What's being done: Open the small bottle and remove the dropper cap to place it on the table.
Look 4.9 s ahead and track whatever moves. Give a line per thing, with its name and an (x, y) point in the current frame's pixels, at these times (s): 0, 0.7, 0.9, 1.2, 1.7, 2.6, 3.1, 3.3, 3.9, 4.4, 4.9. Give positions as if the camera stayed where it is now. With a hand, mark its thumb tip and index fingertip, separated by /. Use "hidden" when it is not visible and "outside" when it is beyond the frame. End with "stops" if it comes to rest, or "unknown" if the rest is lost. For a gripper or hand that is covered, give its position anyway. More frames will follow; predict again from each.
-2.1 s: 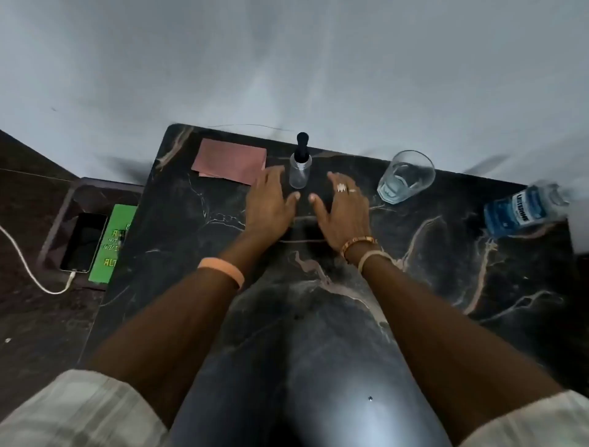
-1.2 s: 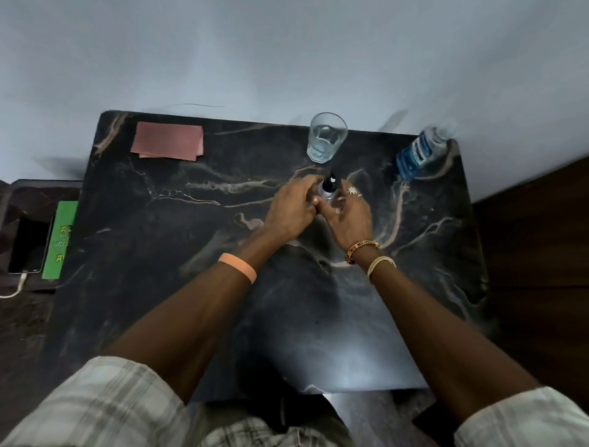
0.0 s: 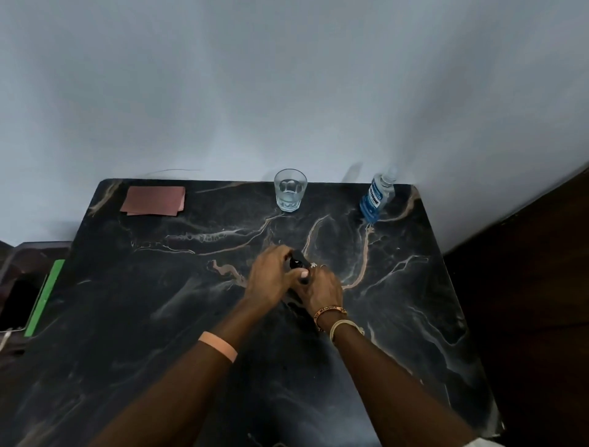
left hand: (306, 272)/(299, 258) (300, 275)/(303, 262) (302, 278)/(302, 251) (301, 277)/(300, 249) (302, 278)/(296, 262) (302, 278)/(297, 252) (301, 278)/(300, 262) (298, 277)/(302, 256) (300, 278)/(302, 254) (303, 280)/(298, 261) (300, 276)/(297, 245)
right hand: (293, 273)/(304, 277) (290, 272)/(297, 273) (294, 275)/(297, 269) (290, 275)/(297, 259) (290, 276)/(296, 259) (285, 279)/(296, 258) (288, 276)/(298, 276) (287, 277)/(297, 274) (285, 276)/(295, 266) stops

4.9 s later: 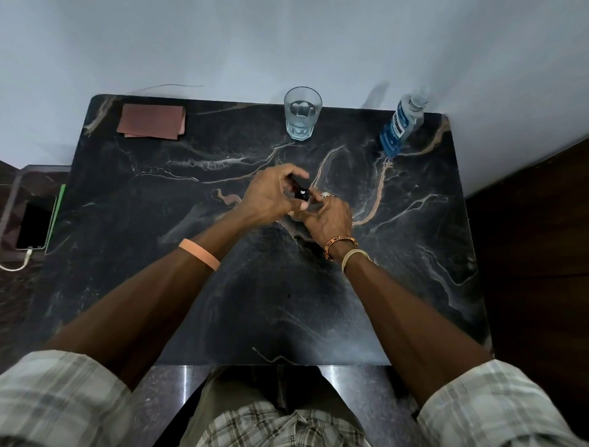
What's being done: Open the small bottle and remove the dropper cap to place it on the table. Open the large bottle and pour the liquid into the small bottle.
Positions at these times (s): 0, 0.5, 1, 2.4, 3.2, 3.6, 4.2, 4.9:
black dropper cap with white tube: (301, 191) (302, 192) (301, 190) (215, 201) (218, 217) hidden hidden (178, 205)
large blue mouthwash bottle: (402, 125) (402, 125) (402, 125) (402, 125) (402, 125) (402, 125) (402, 125) (417, 129)
translucent white screw cap: (421, 97) (421, 97) (421, 97) (421, 97) (421, 97) (421, 97) (421, 97) (429, 105)
left hand: (308, 208)/(306, 174) (306, 209)/(309, 189) (308, 210)/(313, 180) (207, 209)/(193, 205) (207, 226)/(201, 217) (225, 166)/(188, 138) (392, 129)/(388, 99) (397, 146)/(414, 126)
right hand: (292, 207)/(303, 194) (291, 208)/(304, 197) (293, 208)/(305, 199) (212, 219)/(204, 210) (210, 233)/(212, 223) (267, 166)/(264, 167) (425, 123)/(454, 113) (412, 129)/(427, 121)

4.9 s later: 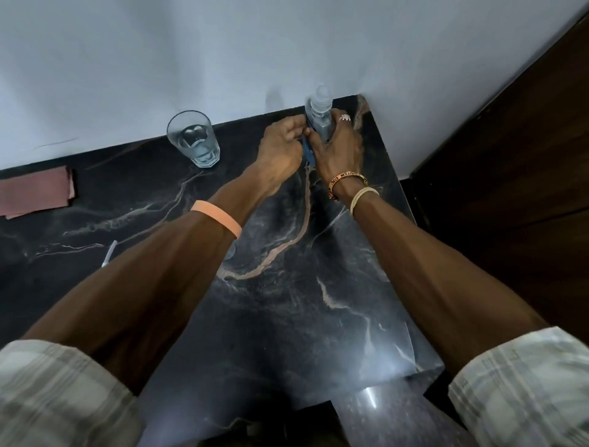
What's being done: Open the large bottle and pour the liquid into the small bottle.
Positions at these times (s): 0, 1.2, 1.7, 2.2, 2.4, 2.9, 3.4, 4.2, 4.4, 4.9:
large blue mouthwash bottle: (318, 127) (348, 219) (347, 227) stops
translucent white screw cap: (321, 98) (354, 199) (356, 203) stops
left hand: (301, 151)/(312, 124) (326, 216)/(326, 184) (362, 214)/(363, 187) (361, 216)/(367, 194) (356, 229)/(374, 187) (365, 219)/(371, 186) (358, 213)/(368, 191) (363, 218)/(370, 188) (360, 219)/(368, 185) (358, 215)/(361, 185)
right hand: (310, 130)/(324, 115) (329, 228)/(375, 195) (343, 219)/(355, 210) (346, 227)/(353, 226) (346, 221)/(353, 221) (349, 222)/(355, 222) (343, 219)/(354, 223) (345, 216)/(353, 210) (346, 216)/(354, 211) (341, 217)/(354, 207)

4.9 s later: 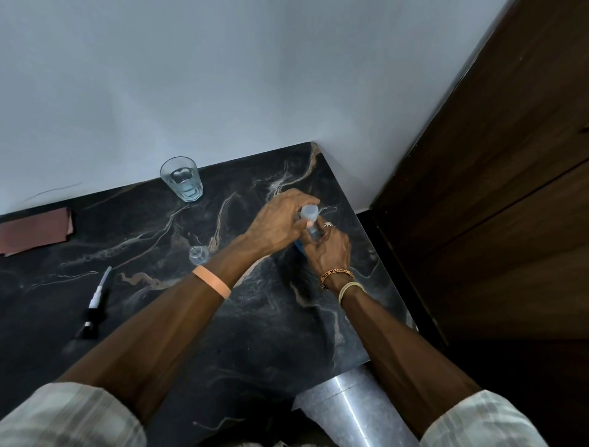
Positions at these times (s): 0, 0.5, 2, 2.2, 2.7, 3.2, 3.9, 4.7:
translucent white screw cap: (309, 213) (310, 213) (310, 214) (310, 213) (310, 213) (308, 207) (338, 277) (334, 308)
left hand: (313, 219)/(313, 199) (317, 221)/(317, 195) (314, 219)/(318, 199) (317, 229)/(322, 195) (311, 222)/(318, 201) (317, 218)/(311, 194) (343, 288)/(341, 262) (333, 321)/(336, 292)
right hand: (302, 225)/(312, 218) (302, 223)/(313, 219) (302, 227)/(313, 220) (303, 227)/(310, 216) (301, 228)/(312, 222) (297, 235)/(315, 215) (347, 289)/(344, 272) (335, 316)/(332, 306)

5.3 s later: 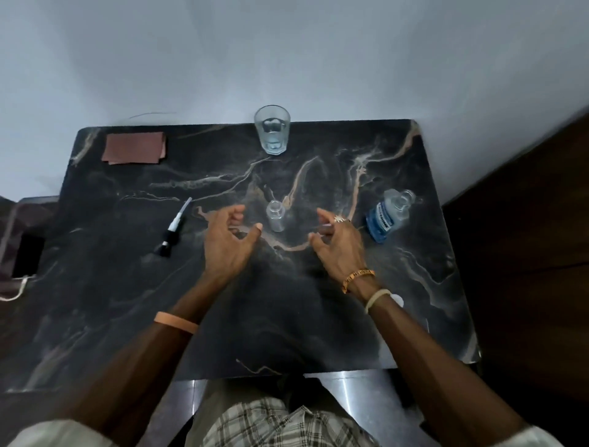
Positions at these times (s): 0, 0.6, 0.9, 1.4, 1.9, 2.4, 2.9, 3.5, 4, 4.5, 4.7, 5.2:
small clear bottle: (276, 216) (277, 199) (288, 155) (289, 157) (291, 163) (274, 104) outside outside outside outside outside outside
large blue mouthwash bottle: (387, 216) (387, 216) (387, 216) (387, 216) (387, 214) (371, 104) outside outside outside outside outside outside
left hand: (260, 225)/(244, 207) (287, 207)/(279, 191) (299, 172)/(288, 146) (305, 174)/(287, 139) (306, 181)/(287, 146) (293, 126)/(260, 91) (293, 17)/outside (317, 1)/outside (323, 2)/outside (325, 3)/outside (325, 1)/outside (325, 7)/outside
right hand: (311, 235)/(317, 210) (278, 210)/(285, 192) (286, 167)/(295, 147) (405, 173)/(472, 162) (370, 217)/(397, 205) (355, 120)/(386, 77) outside outside outside outside outside outside

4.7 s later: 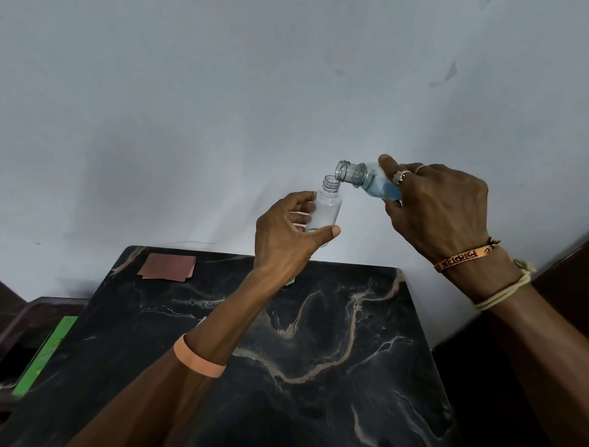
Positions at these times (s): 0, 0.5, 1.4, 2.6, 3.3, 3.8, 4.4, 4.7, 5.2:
small clear bottle: (325, 208) (324, 209) (320, 213) (321, 218) stops
left hand: (338, 226)/(314, 194) (338, 228)/(311, 196) (333, 232)/(307, 199) (336, 239)/(310, 205) stops
right hand: (394, 190)/(392, 152) (396, 188)/(389, 151) (393, 187)/(386, 147) (397, 193)/(387, 152) (397, 190)/(387, 152) (397, 193)/(386, 153) (396, 191)/(385, 154) (393, 189)/(384, 150) (392, 188)/(381, 148)

